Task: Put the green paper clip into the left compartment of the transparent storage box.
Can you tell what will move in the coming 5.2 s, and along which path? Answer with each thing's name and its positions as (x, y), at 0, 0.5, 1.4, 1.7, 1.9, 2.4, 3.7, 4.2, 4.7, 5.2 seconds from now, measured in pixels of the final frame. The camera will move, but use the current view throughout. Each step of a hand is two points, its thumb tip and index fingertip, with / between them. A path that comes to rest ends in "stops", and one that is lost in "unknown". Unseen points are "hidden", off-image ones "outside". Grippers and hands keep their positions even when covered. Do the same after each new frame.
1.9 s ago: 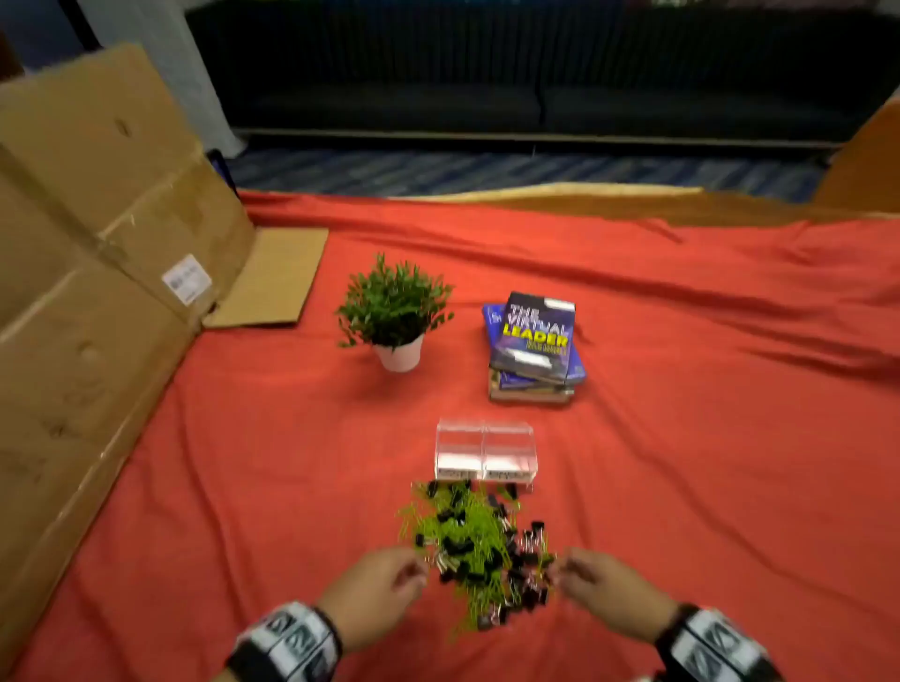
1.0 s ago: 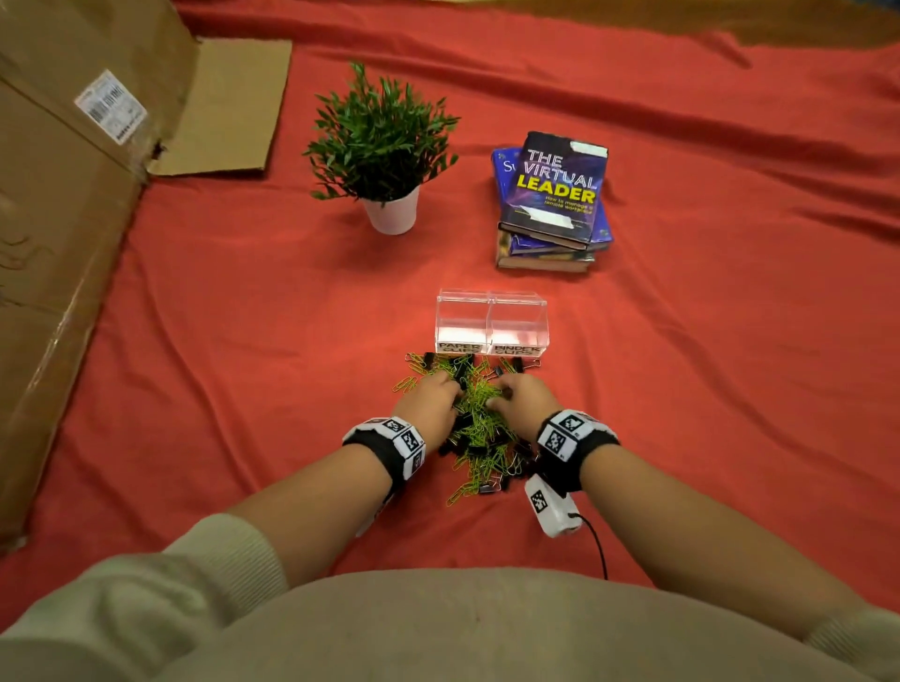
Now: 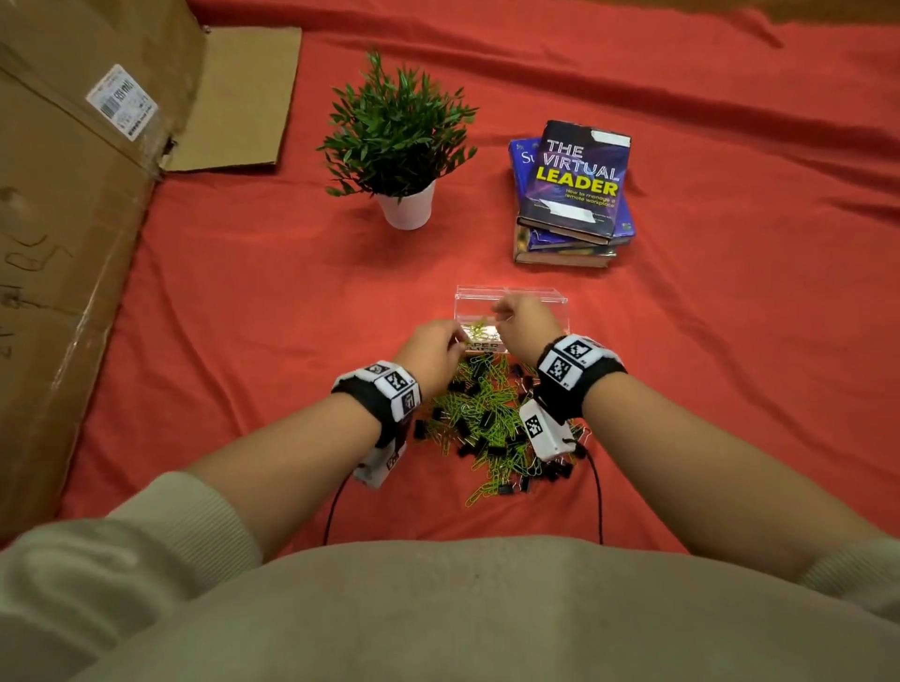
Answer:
bunch of green paper clips: hidden hidden (497, 341) (484, 324) (477, 325) hidden hidden hidden hidden hidden
bunch of green paper clips: hidden hidden hidden (456, 395) (460, 352) (481, 334) hidden hidden hidden hidden
left hand: (462, 340)/(467, 338) (467, 357)/(472, 353) (452, 404)/(456, 400) (451, 391)/(452, 387) (452, 346)/(454, 346) (474, 341)/(476, 332) (459, 391)/(456, 395) (463, 322)/(461, 326) (480, 350)/(480, 342) (489, 428)/(473, 402)
right hand: (505, 323)/(492, 312) (504, 399)/(497, 381) (505, 345)/(509, 347) (491, 320)/(492, 314) (483, 361)/(469, 355) (505, 391)/(500, 388) (501, 332)/(499, 332) (512, 331)/(507, 334) (510, 442)/(507, 413) (526, 406)/(530, 412)

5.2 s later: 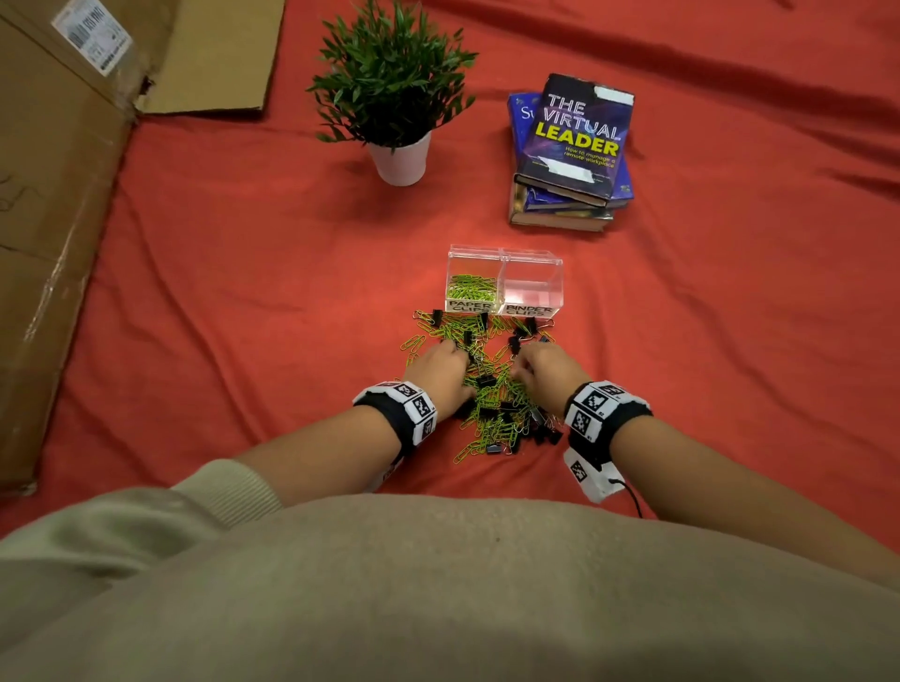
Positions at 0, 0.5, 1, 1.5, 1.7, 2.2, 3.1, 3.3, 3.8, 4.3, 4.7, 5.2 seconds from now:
bunch of green paper clips: hidden hidden hidden hidden hidden hidden (470, 350) (476, 314) (457, 279) hidden hidden hidden
left hand: (478, 387)/(464, 361) (464, 375)/(460, 364) (461, 355)/(456, 353) (450, 313)/(448, 313) (454, 266)/(454, 268) (446, 295)/(446, 289) (429, 336)/(424, 339) (422, 336)/(424, 336) (432, 353)/(425, 346) (421, 339)/(419, 341) (385, 336)/(404, 337) (418, 364)/(411, 349)
right hand: (516, 366)/(520, 373) (502, 378)/(499, 363) (500, 328)/(503, 333) (485, 276)/(488, 276) (490, 330)/(477, 317) (496, 341)/(484, 332) (477, 349)/(483, 349) (476, 315)/(480, 319) (453, 305)/(455, 294) (476, 340)/(472, 331) (459, 369)/(439, 348) (456, 387)/(451, 373)

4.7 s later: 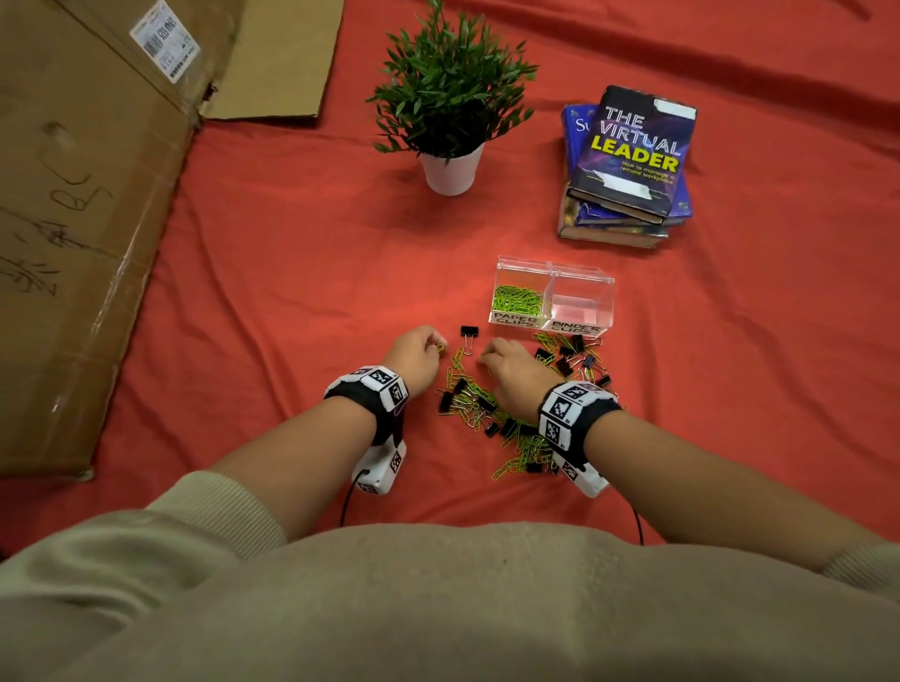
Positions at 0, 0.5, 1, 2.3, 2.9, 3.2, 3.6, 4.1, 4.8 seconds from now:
left hand: (429, 347)/(448, 348) (460, 376)/(453, 360) (454, 373)/(456, 364) (461, 337)/(473, 340) (458, 374)/(456, 365) (460, 379)/(461, 365) (458, 388)/(475, 369) (463, 383)/(462, 376) (454, 378)/(457, 374)
right hand: (501, 384)/(482, 361) (498, 402)/(493, 387) (522, 321)/(520, 320) (504, 392)/(509, 391) (535, 293)/(536, 302) (507, 315)/(508, 309) (476, 413)/(478, 393) (482, 396)/(496, 382) (515, 328)/(512, 336)

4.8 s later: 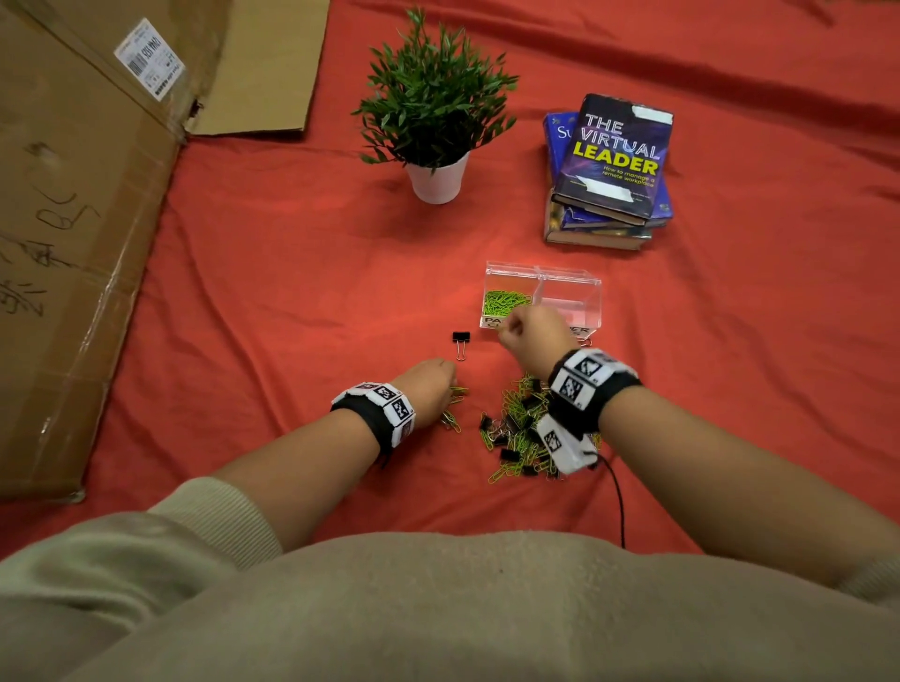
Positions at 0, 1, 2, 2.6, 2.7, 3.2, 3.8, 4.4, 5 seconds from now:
bunch of green paper clips: hidden (455, 420) (455, 420) (455, 420) (454, 418) (461, 380) hidden hidden hidden
bunch of green paper clips: hidden hidden hidden (487, 399) (496, 386) (497, 377) (503, 370) (563, 371) (536, 382)
left hand: (447, 383)/(450, 379) (449, 369)/(458, 365) (444, 414)/(445, 390) (448, 409)/(447, 402) (447, 409)/(447, 401) (453, 377)/(461, 369) (456, 362)/(473, 378) (500, 405)/(500, 397) (477, 387)/(476, 373)
right hand: (506, 332)/(503, 340) (473, 405)/(469, 389) (488, 381)/(486, 388) (491, 395)/(500, 387) (499, 379)/(507, 371) (512, 373)/(506, 369) (508, 369)/(508, 372) (559, 351)/(547, 354) (534, 389)/(528, 378)

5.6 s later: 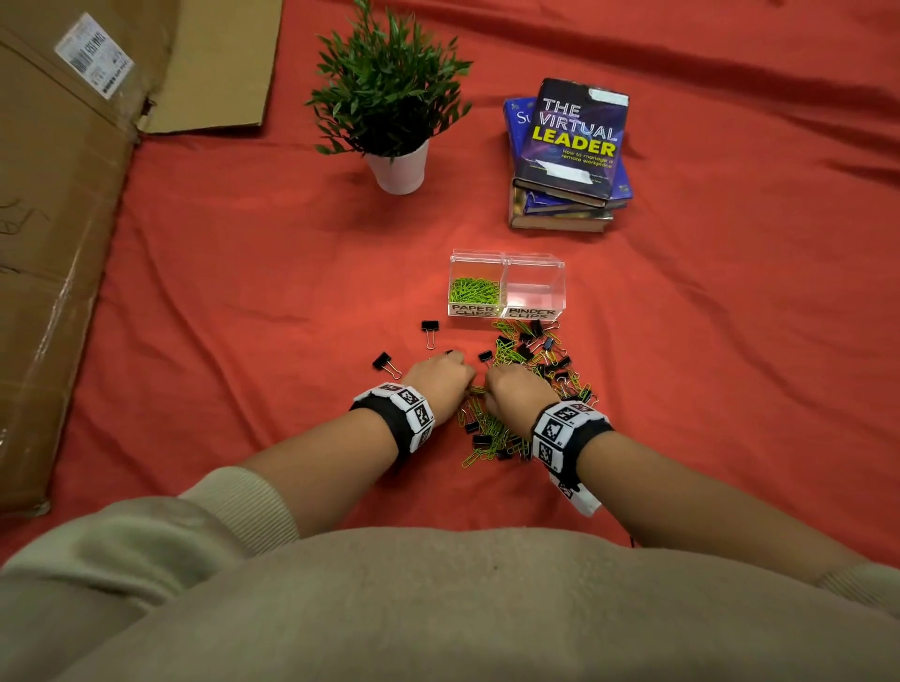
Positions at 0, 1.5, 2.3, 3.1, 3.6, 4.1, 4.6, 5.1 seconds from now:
left hand: (464, 384)/(460, 381) (479, 302)/(488, 295) (458, 362)/(461, 361) (465, 278)/(470, 276) (490, 351)/(486, 341) (491, 360)/(484, 361) (493, 356)/(488, 346) (490, 369)/(494, 359)
right hand: (490, 391)/(494, 387) (509, 354)/(515, 355) (514, 345)/(512, 345) (511, 302)/(502, 305) (509, 337)/(513, 330) (517, 353)/(526, 362) (529, 357)/(526, 342) (522, 351)/(528, 360)

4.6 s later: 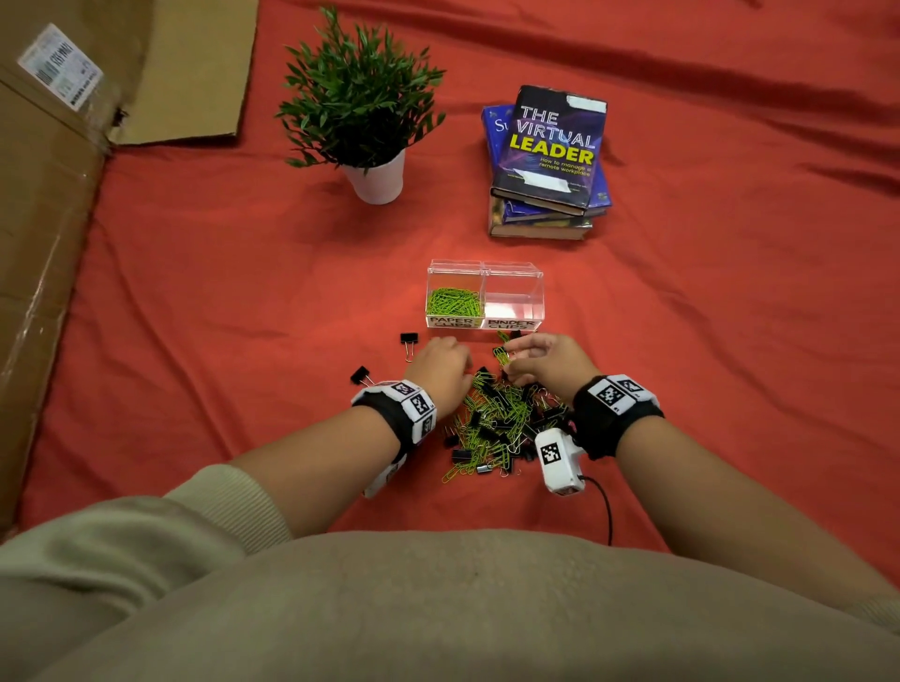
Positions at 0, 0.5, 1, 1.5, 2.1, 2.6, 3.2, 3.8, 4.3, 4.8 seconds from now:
bunch of green paper clips: (502, 356) hidden hidden hidden (500, 357) (466, 291) hidden hidden hidden hidden
left hand: (472, 369)/(467, 358) (470, 382)/(474, 371) (447, 369)/(451, 366) (449, 373)/(447, 375) (464, 384)/(468, 372) (452, 369)/(457, 363) (445, 292)/(453, 285) (465, 406)/(460, 383) (450, 392)/(452, 386) (454, 314)/(456, 316)
right hand: (508, 370)/(505, 355) (501, 364)/(507, 373) (508, 367)/(508, 364) (512, 351)/(512, 348) (501, 358)/(500, 362) (478, 287)/(463, 290) (482, 367)/(469, 375) (502, 397)/(496, 386) (492, 413)/(476, 398) (484, 407)/(486, 396)

